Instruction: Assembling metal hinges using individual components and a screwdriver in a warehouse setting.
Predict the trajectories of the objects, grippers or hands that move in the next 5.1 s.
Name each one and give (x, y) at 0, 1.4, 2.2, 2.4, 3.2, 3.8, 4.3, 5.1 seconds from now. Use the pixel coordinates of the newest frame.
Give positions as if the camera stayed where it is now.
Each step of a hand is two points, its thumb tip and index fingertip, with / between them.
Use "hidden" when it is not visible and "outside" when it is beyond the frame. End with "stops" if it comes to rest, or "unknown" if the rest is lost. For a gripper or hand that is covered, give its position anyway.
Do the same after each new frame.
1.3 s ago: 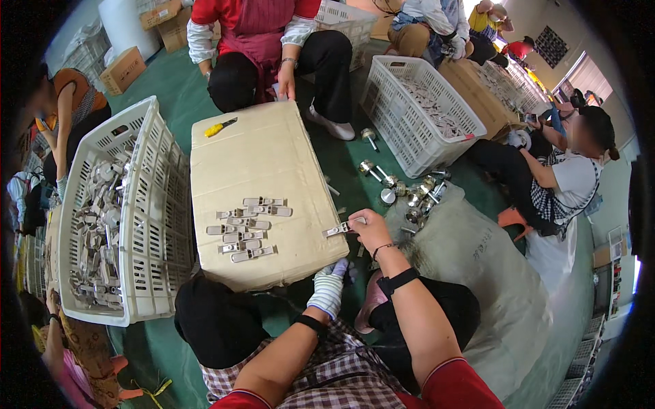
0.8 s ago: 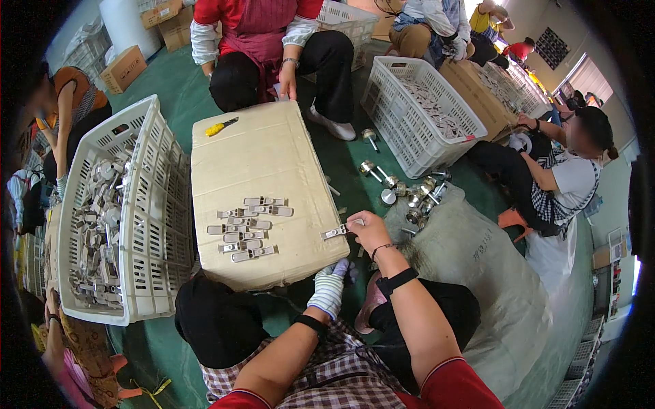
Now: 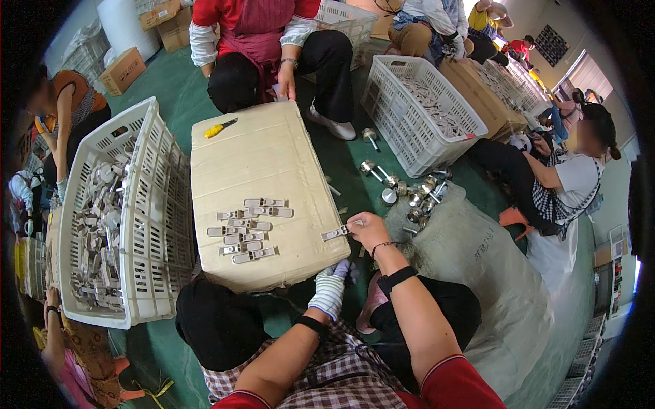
metal hinge latch: (272, 212) (281, 217) (337, 200) (339, 211) (339, 216) stops
metal hinge latch: (264, 202) (264, 202) (264, 202) (264, 202) (264, 202) (264, 202) (264, 202) (301, 187)
left hand: (347, 261)/(348, 256) (353, 264)/(358, 266) (351, 260)/(356, 258) stops
right hand: (347, 225)/(348, 223) (283, 219)/(284, 210) (353, 190)/(351, 187) (352, 200)/(351, 199) (353, 206)/(351, 206) (352, 209)/(353, 208) (321, 195)/(319, 188) (305, 179)/(306, 166)

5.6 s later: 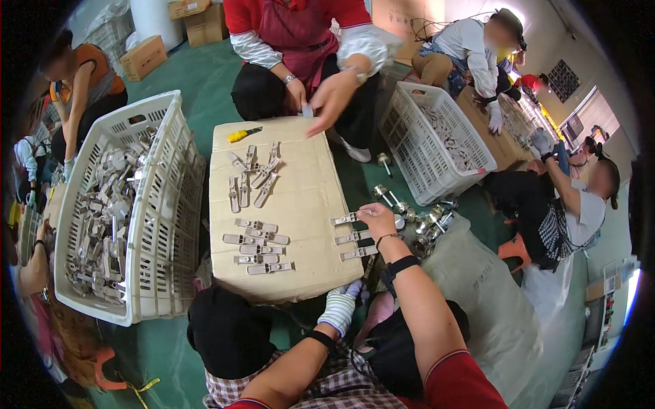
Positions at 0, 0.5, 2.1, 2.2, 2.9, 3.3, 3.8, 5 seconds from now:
metal hinge latch: (267, 236) (267, 236) (267, 236) (267, 236) (273, 235) (318, 184) (349, 192) (344, 208)
right hand: (356, 212)/(359, 209) (356, 215)/(359, 210) (358, 211)/(361, 207) (359, 209)/(362, 205) (283, 239)/(288, 233) (335, 188)/(334, 181) (362, 192)/(358, 188) (356, 203)/(352, 202)

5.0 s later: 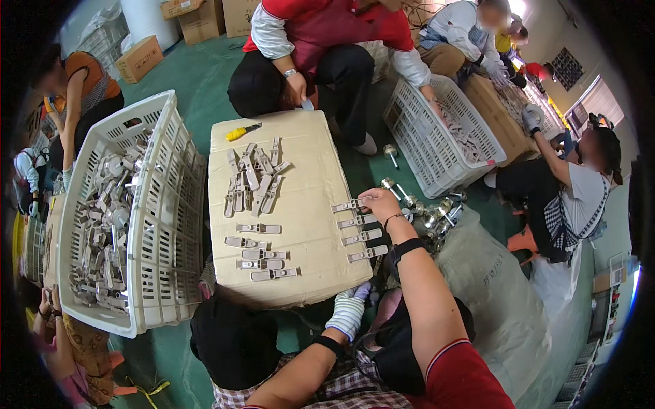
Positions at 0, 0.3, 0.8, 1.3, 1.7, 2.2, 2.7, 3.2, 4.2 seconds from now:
metal hinge latch: hidden hidden hidden hidden hidden hidden (229, 202) (229, 202) (285, 178)
metal hinge latch: hidden hidden hidden hidden hidden hidden (301, 205) (281, 222) (287, 229)
left hand: (367, 283)/(368, 279) (368, 283)/(369, 279) (363, 285)/(361, 278) (349, 276)/(349, 272) (359, 277)/(357, 271) (375, 283)/(375, 277) (370, 283)/(371, 274) stops
right hand: (362, 199)/(358, 198) (362, 200)/(358, 199) (358, 202)/(357, 204) (336, 199)/(332, 195) (339, 216)/(334, 213) (353, 213)/(348, 210) (323, 200)/(311, 183) (296, 217)/(286, 205) (305, 170)/(306, 162)

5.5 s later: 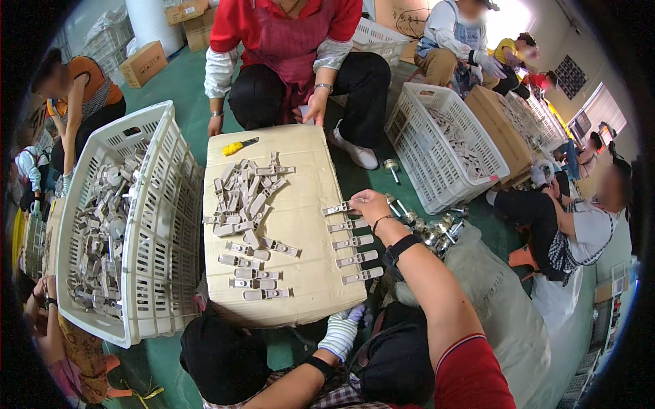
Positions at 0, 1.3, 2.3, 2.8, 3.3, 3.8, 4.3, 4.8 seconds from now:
metal hinge latch: (281, 247) (281, 247) (287, 230) (290, 219) (342, 182) (335, 192) stops
left hand: (362, 307)/(361, 300) (360, 307)/(359, 299) (349, 303)/(350, 302) (350, 299)/(350, 292) (360, 307)/(357, 298) stops
right hand: (348, 202)/(350, 200) (347, 205)/(348, 204) (276, 255)/(273, 251) (293, 203)/(293, 194) (353, 176)/(355, 173) (344, 184)/(346, 182) stops

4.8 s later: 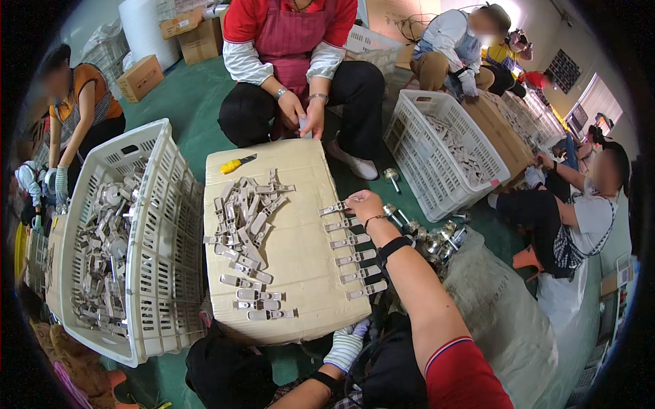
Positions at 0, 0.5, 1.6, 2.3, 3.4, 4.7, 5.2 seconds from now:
round metal foot with threaded bolt: hidden hidden hidden (434, 264) (420, 255) (428, 314) (366, 303)
right hand: (344, 201)/(347, 199) (344, 204)/(346, 205) (376, 216)/(379, 224) (435, 270)/(437, 269) (427, 246)/(426, 245) (423, 348)/(431, 285) (379, 315)/(369, 285)

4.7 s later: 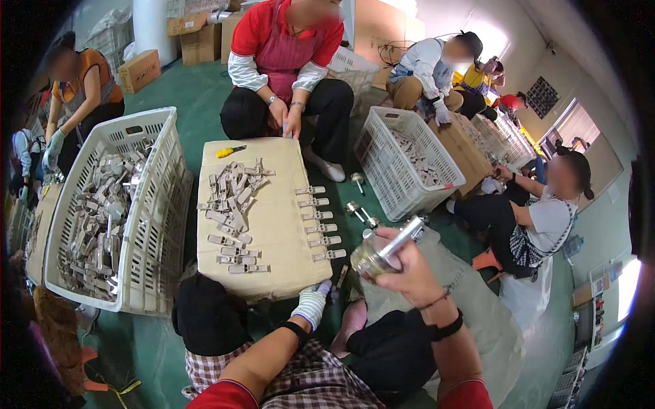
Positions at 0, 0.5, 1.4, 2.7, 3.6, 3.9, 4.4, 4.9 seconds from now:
round metal foot with threaded bolt: (377, 255) (329, 266) (320, 271) (320, 270) stops
left hand: (330, 281)/(331, 279) (332, 283)/(331, 279) (332, 287)/(333, 282) (334, 285)/(337, 286) (339, 305)/(338, 299) (328, 295)/(327, 291) (332, 286)/(333, 284) (321, 272)/(309, 258)
right hand: (374, 282)/(378, 234) (341, 279)/(332, 250) (337, 280)/(324, 251) (336, 280)/(321, 252) (334, 277)/(321, 251) (333, 278)/(319, 249) (340, 271)/(320, 249) (339, 272)/(318, 250)

